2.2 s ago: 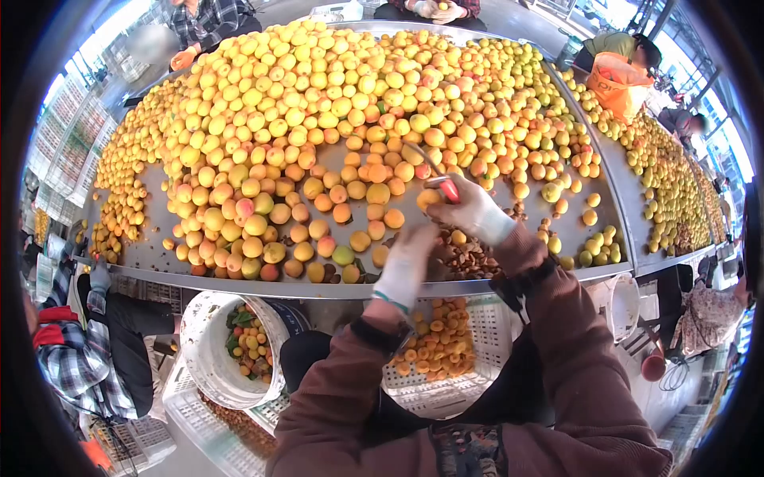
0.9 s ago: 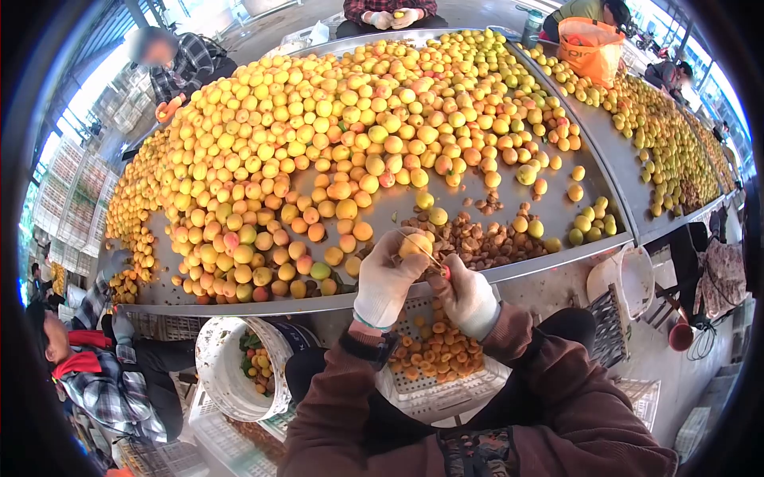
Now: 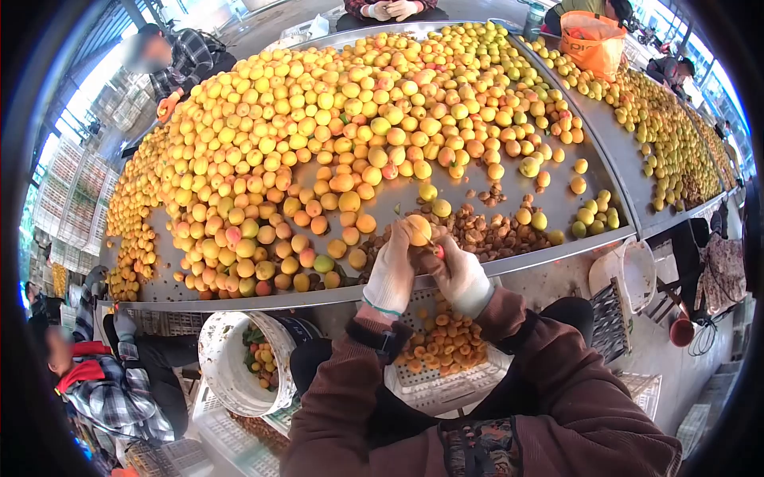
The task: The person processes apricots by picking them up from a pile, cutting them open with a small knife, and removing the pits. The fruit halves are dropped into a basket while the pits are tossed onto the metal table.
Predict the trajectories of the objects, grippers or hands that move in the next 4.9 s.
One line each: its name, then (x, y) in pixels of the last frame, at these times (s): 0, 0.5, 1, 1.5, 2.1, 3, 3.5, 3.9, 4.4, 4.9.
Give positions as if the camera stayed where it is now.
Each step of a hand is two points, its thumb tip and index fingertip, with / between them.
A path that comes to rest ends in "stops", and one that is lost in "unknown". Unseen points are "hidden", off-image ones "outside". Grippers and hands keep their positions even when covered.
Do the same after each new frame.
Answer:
red-handled curved knife: (431, 244) (423, 241) (428, 235) (424, 237) (414, 246) (421, 238) (450, 213) (431, 220) (499, 187) (473, 214)
yellow-orange apricot: (415, 230) (407, 223) (413, 218) (410, 218) (400, 229) (415, 242) (424, 248) (418, 250) (428, 251) (416, 238)
left hand: (409, 229)/(425, 226) (394, 216)/(413, 207) (397, 212)/(422, 210) (396, 212)/(416, 209) (404, 244)/(402, 216) (412, 233)/(434, 253) (399, 227)/(423, 226) (396, 227)/(422, 228) (407, 223)/(430, 233) (409, 220)/(435, 224)
right hand: (427, 255)/(435, 248) (417, 250)/(427, 244) (422, 247)/(430, 246) (422, 253)/(426, 238) (418, 260)/(428, 244) (428, 247)/(438, 240) (440, 231)/(438, 231) (428, 237)/(430, 238) (474, 186)/(473, 215) (437, 205)/(442, 229)

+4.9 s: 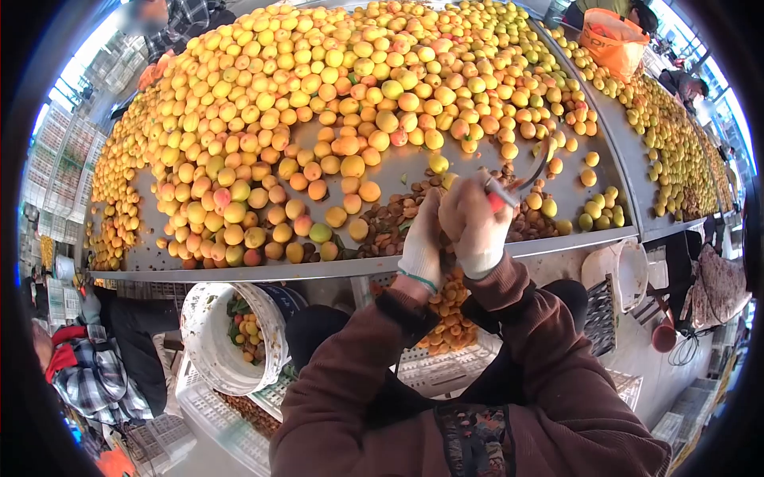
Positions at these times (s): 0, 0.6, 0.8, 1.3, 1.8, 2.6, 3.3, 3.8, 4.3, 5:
red-handled curved knife: (504, 194) (465, 178) (481, 155) (405, 173) (392, 164) (466, 207) (452, 208) (442, 211) (444, 211) (434, 223)
yellow-orange apricot: (429, 213) (415, 196) (404, 196) hidden hidden hidden hidden hidden hidden hidden
orange apricot: (369, 191) (369, 191) (369, 191) (369, 191) (386, 178) (443, 212) (428, 206) (420, 195) (432, 194) (414, 202)
left hand: (424, 193)/(451, 200) (389, 171)/(413, 175) (378, 169)/(397, 174) (480, 285)/(475, 272) (388, 206)/(408, 219) (430, 198)/(451, 200) (439, 204)/(434, 196) (408, 183)/(425, 178) (442, 189)/(430, 167) (423, 217)/(425, 197)
right hand: (465, 179)/(468, 206) (432, 179)/(433, 193) (453, 153)/(451, 164) (401, 187)/(408, 176) (382, 201)/(377, 164) (471, 217)/(460, 225) (449, 216)/(450, 215) (442, 223)/(442, 226) (440, 227)/(447, 224) (433, 237)/(449, 227)

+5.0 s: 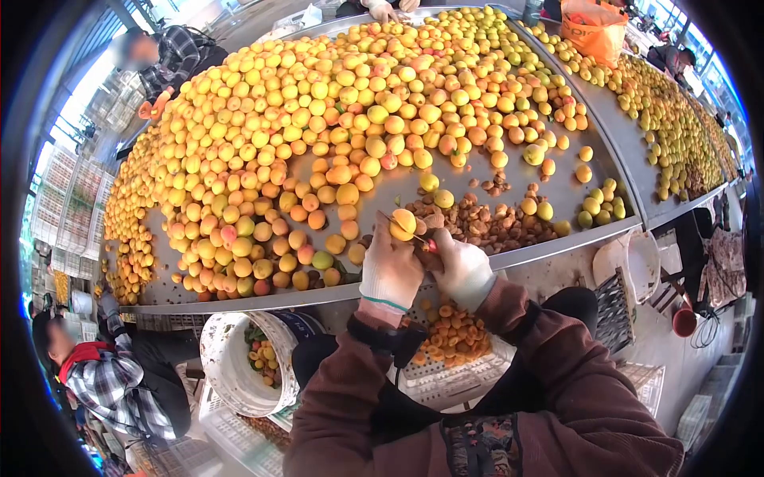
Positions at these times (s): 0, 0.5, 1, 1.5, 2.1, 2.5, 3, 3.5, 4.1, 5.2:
red-handled curved knife: (424, 242) (428, 237) (455, 203) (472, 185) (458, 188) (464, 182) (461, 215) (446, 233) (453, 234) (431, 234)
orange apricot: (402, 224) (412, 225) (428, 235) (440, 210) (432, 221) (439, 206) hidden hidden hidden hidden
dull yellow apricot: (357, 253) (357, 253) (357, 253) (357, 253) (357, 253) (357, 253) (378, 243) (405, 231) (424, 242) (406, 220)
left hand: (411, 238)/(410, 219) (410, 228)/(423, 212) (418, 229)/(432, 211) (400, 206)/(418, 199) (418, 207)/(436, 205) (408, 201)/(406, 187) (372, 241)/(357, 243) (412, 250)/(408, 215) (428, 244)/(436, 229) (406, 221)/(409, 201)
right hand: (424, 256)/(439, 244) (427, 250)/(427, 248) (438, 227)/(436, 213) (457, 205)/(453, 218) (444, 215)/(436, 204) (441, 202)/(441, 186) (452, 245)/(448, 234) (449, 245)/(437, 247) (455, 246)/(443, 251) (429, 248)/(432, 253)

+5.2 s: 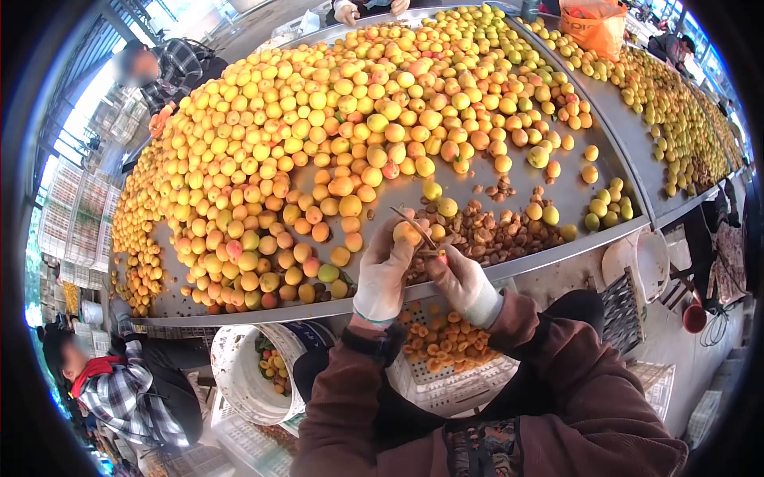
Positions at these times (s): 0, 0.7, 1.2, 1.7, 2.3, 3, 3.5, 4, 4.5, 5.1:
red-handled curved knife: (432, 248) (431, 241) (433, 253) (427, 246) (425, 249) (435, 223) (442, 229) (439, 239) (493, 192) (504, 217)
dull yellow apricot: (407, 234) (413, 226) (416, 231) (409, 231) (410, 229) hidden hidden (425, 254) (429, 254) (432, 237)
left hand: (406, 237)/(409, 215) (410, 225)/(417, 215) (413, 233)/(428, 223) (404, 233)/(416, 227) (401, 226)/(419, 222) (424, 243)/(434, 235) (434, 242)/(451, 246) (413, 234)/(437, 235) (410, 232)/(445, 253) (433, 236)/(459, 258)
right hand: (430, 262)/(435, 266) (426, 255)/(434, 259) (427, 268)/(441, 254) (424, 264)/(421, 262) (420, 268)/(429, 251) (435, 239)/(449, 228) (441, 246)/(450, 238) (434, 255)/(441, 249) (475, 202)/(468, 219) (474, 211)/(471, 230)

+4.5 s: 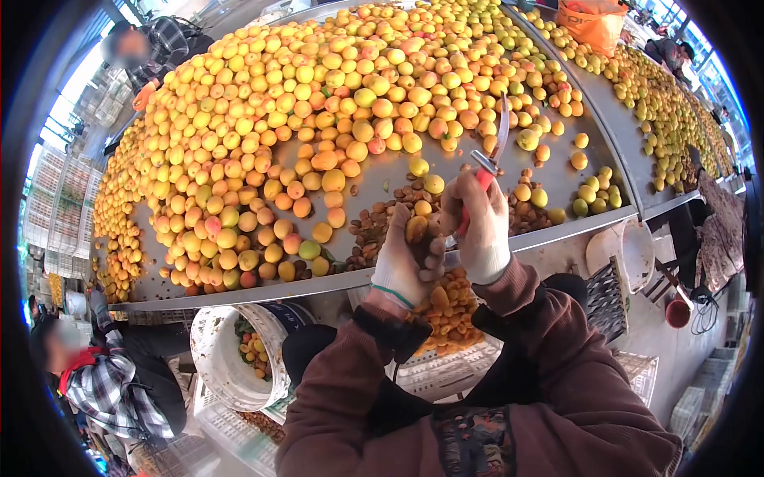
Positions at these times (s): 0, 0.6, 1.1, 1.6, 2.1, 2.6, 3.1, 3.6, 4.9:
red-handled curved knife: (487, 165) (497, 190) (504, 173) (495, 184) (496, 163) (451, 242) (495, 175) (502, 156) (479, 182)
dull yellow apricot: (417, 228) (421, 211) hidden hidden hidden hidden hidden (433, 224) hidden
left hand: (397, 206)/(433, 229) (421, 210)/(448, 234) (420, 219)/(450, 220) (430, 210)/(443, 229) (428, 211)/(429, 233) (432, 216)/(445, 226) (432, 217)/(437, 230) (414, 198)/(442, 221) (392, 210)/(420, 222)
right hand: (468, 173)/(460, 192) (467, 182)/(463, 202) (478, 165)/(475, 195) (461, 175)/(465, 202) (461, 168)/(471, 197) (414, 237)/(427, 235) (456, 180)/(459, 198) (483, 147)/(476, 181) (453, 149)/(449, 192)

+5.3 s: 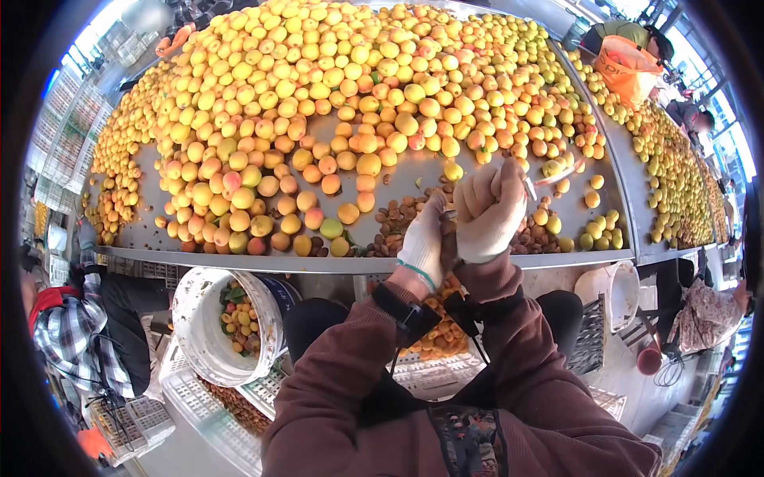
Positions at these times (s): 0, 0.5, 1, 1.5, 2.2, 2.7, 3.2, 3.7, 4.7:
red-handled curved knife: (529, 187) (467, 183) (495, 195) (485, 216) (489, 217) (483, 214) (470, 210) (472, 200) (457, 219)
blushed orange apricot: (365, 202) (365, 202) (368, 203) (450, 209) (459, 220) (456, 218) (445, 207) (436, 192) (454, 199)
left hand: (441, 196)/(459, 208) (415, 171)/(424, 176) (377, 207)/(363, 198) (454, 229)/(457, 192) (461, 223)/(461, 204) (465, 217)/(467, 204) (452, 213)/(456, 195) (449, 196)/(445, 180) (457, 191)/(472, 199)
right hand: (511, 163)/(500, 195) (456, 185)/(461, 180) (491, 204)/(485, 204) (487, 226)/(476, 233) (489, 222)/(471, 227) (482, 220)/(466, 222) (466, 214)/(457, 215) (464, 208)/(473, 212) (453, 237)/(466, 221)

